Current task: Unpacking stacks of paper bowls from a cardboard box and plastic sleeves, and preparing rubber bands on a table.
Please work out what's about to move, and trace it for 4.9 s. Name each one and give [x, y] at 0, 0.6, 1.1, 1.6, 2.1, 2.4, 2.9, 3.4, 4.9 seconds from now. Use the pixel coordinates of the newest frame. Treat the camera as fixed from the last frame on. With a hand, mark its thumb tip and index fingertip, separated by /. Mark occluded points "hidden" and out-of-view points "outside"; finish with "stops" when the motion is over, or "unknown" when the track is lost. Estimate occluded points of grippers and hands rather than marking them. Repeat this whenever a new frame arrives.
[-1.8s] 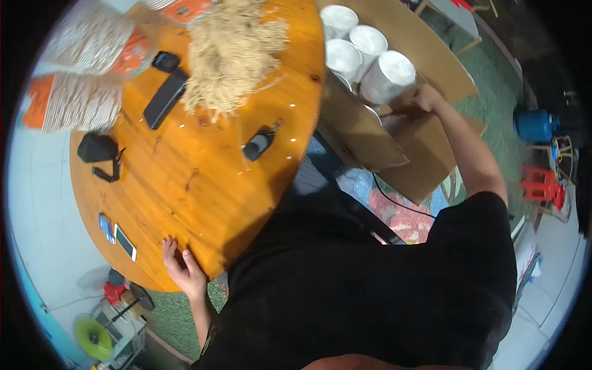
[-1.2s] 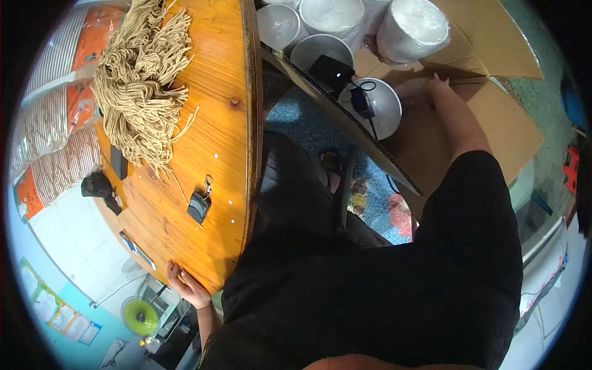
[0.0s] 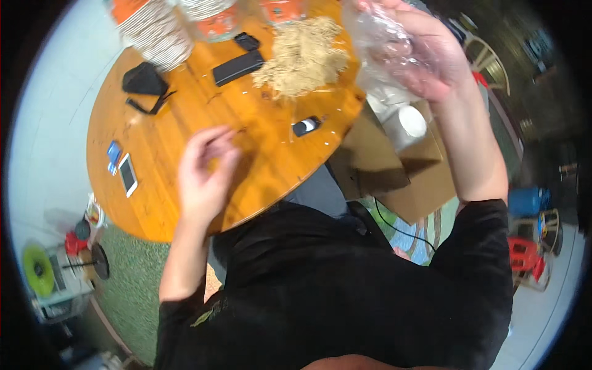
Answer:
stack of orange paper buckets with twine handles: [151, 31] [151, 31] [151, 31] [151, 31] [151, 31] [151, 31] [144, 35] [143, 30] [185, 108]
clear plastic sleeve: [387, 54] [180, 117] [146, 165] [145, 164] [178, 154] [179, 153] [181, 161] [200, 155] [242, 145]
left hand: [238, 154]/[227, 124] [158, 155]/[153, 134] [154, 178]/[144, 162] [121, 193]/[123, 184] [123, 182]/[135, 174] [136, 182]/[143, 170] [152, 173]/[158, 167] [149, 170]/[154, 163] [175, 167]/[186, 158]
right hand: [429, 22]/[401, 10] [175, 191]/[165, 117] [140, 162]/[132, 165] [164, 102]/[157, 119] [183, 128]/[186, 121] [158, 67]/[167, 40] unknown

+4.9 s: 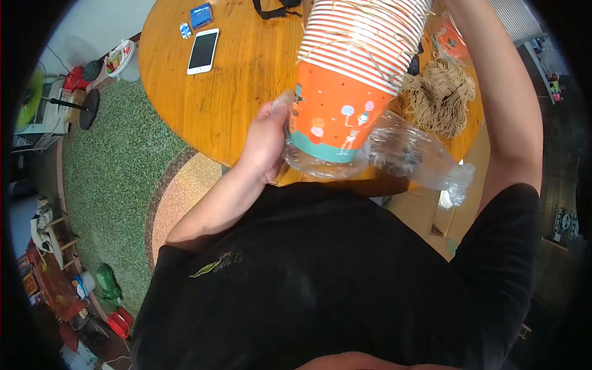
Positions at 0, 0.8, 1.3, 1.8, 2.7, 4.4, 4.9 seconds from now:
stack of orange paper buckets with twine handles: [354, 60] [360, 53] [368, 44] [368, 44] [334, 40] hidden hidden
clear plastic sleeve: [384, 148] [362, 113] [396, 122] [393, 119] [355, 127] hidden hidden
left hand: [289, 98]/[307, 99] [251, 88]/[260, 92] [253, 84]/[260, 91] [252, 70]/[264, 68] [232, 51]/[239, 54] unknown

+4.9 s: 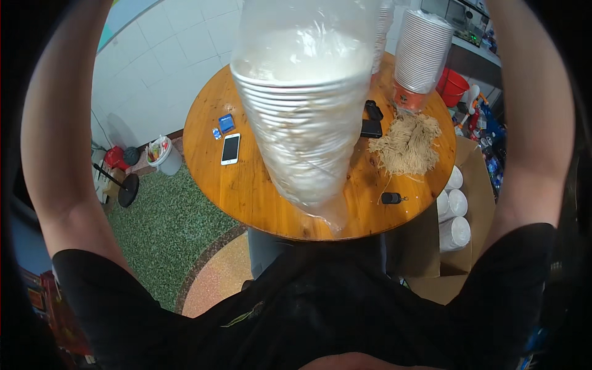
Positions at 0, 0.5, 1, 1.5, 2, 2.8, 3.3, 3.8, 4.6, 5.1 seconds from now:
stack of orange paper buckets with twine handles: hidden [311, 104] [303, 60] [308, 39] [314, 45] [313, 42] [313, 42] hidden hidden hidden
clear plastic sleeve: hidden [318, 84] [308, 52] [309, 35] [314, 43] [313, 40] [313, 40] hidden hidden hidden
stack of orange paper buckets without handles: [419, 57] [419, 57] [419, 57] [419, 57] [419, 57] [416, 55] [403, 33] [280, 113] [273, 106] [272, 107]
clear plastic sleeve: [419, 57] [419, 57] [419, 57] [419, 57] [419, 57] [416, 55] [400, 40] [273, 108] [268, 91] [260, 86]

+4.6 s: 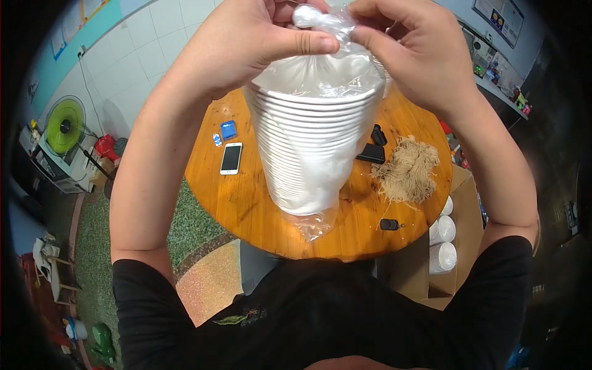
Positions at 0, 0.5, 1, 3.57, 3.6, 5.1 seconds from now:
stack of orange paper buckets without handles: [312, 134] [310, 135] [310, 135] [306, 137] [307, 137] [303, 147]
clear plastic sleeve: [314, 120] [313, 116] [311, 118] [305, 146] [307, 146] [301, 224]
left hand: [332, 43]/[326, 21] [320, 31]/[310, 34] [324, 25]/[316, 30] [295, 233]/[278, 173] [289, 226]/[267, 167] [277, 197]/[221, 121]
right hand: [355, 39]/[357, 26] outside unknown

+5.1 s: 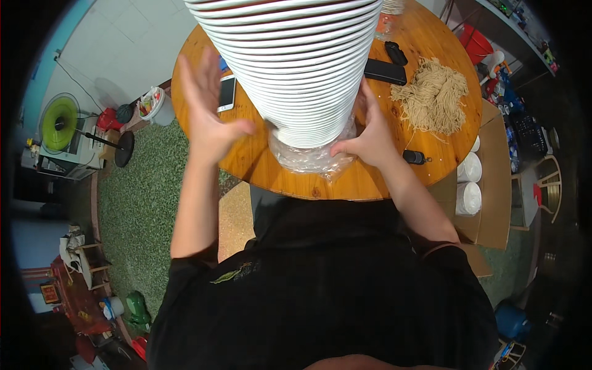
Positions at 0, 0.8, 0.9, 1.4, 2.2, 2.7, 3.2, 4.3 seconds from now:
stack of orange paper buckets without handles: [301, 65] [260, 67] [255, 78] [225, 105] [197, 130] [202, 106] [271, 69] [372, 29]
clear plastic sleeve: [310, 157] [336, 156] [342, 155] [333, 152] [288, 146] [386, 140] [512, 186] [484, 216]
left hand: [263, 130]/[187, 53] [54, 100]/[89, 66] [62, 110]/[87, 79] [107, 149]/[115, 98] [108, 163]/[113, 125] [82, 146]/[89, 102] [165, 41]/[154, 12] outside
right hand: [325, 155]/[355, 80] [338, 143]/[335, 114] [346, 137]/[335, 114] [342, 118]/[329, 107] [332, 155]/[319, 149] [424, 147]/[412, 135] [508, 184]/[511, 183] [289, 134]/[356, 82]

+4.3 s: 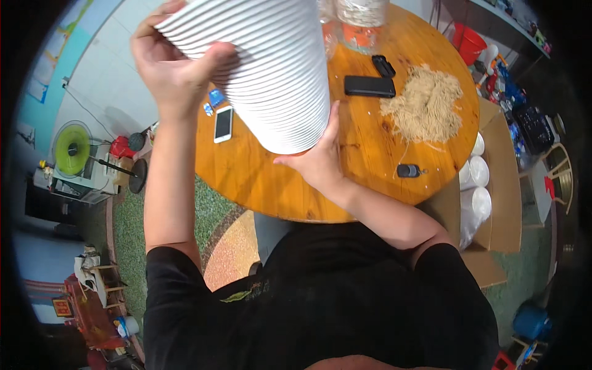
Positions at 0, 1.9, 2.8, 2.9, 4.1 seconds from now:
stack of orange paper buckets without handles: [270, 69] [264, 15] [268, 29] stops
single orange paper bucket: hidden hidden [315, 151] [315, 155] [289, 136]
right hand: [281, 160]/[339, 103] [268, 91]/[312, 49] [317, 194]/[353, 132] [318, 195]/[350, 132] [403, 150]/[399, 142]

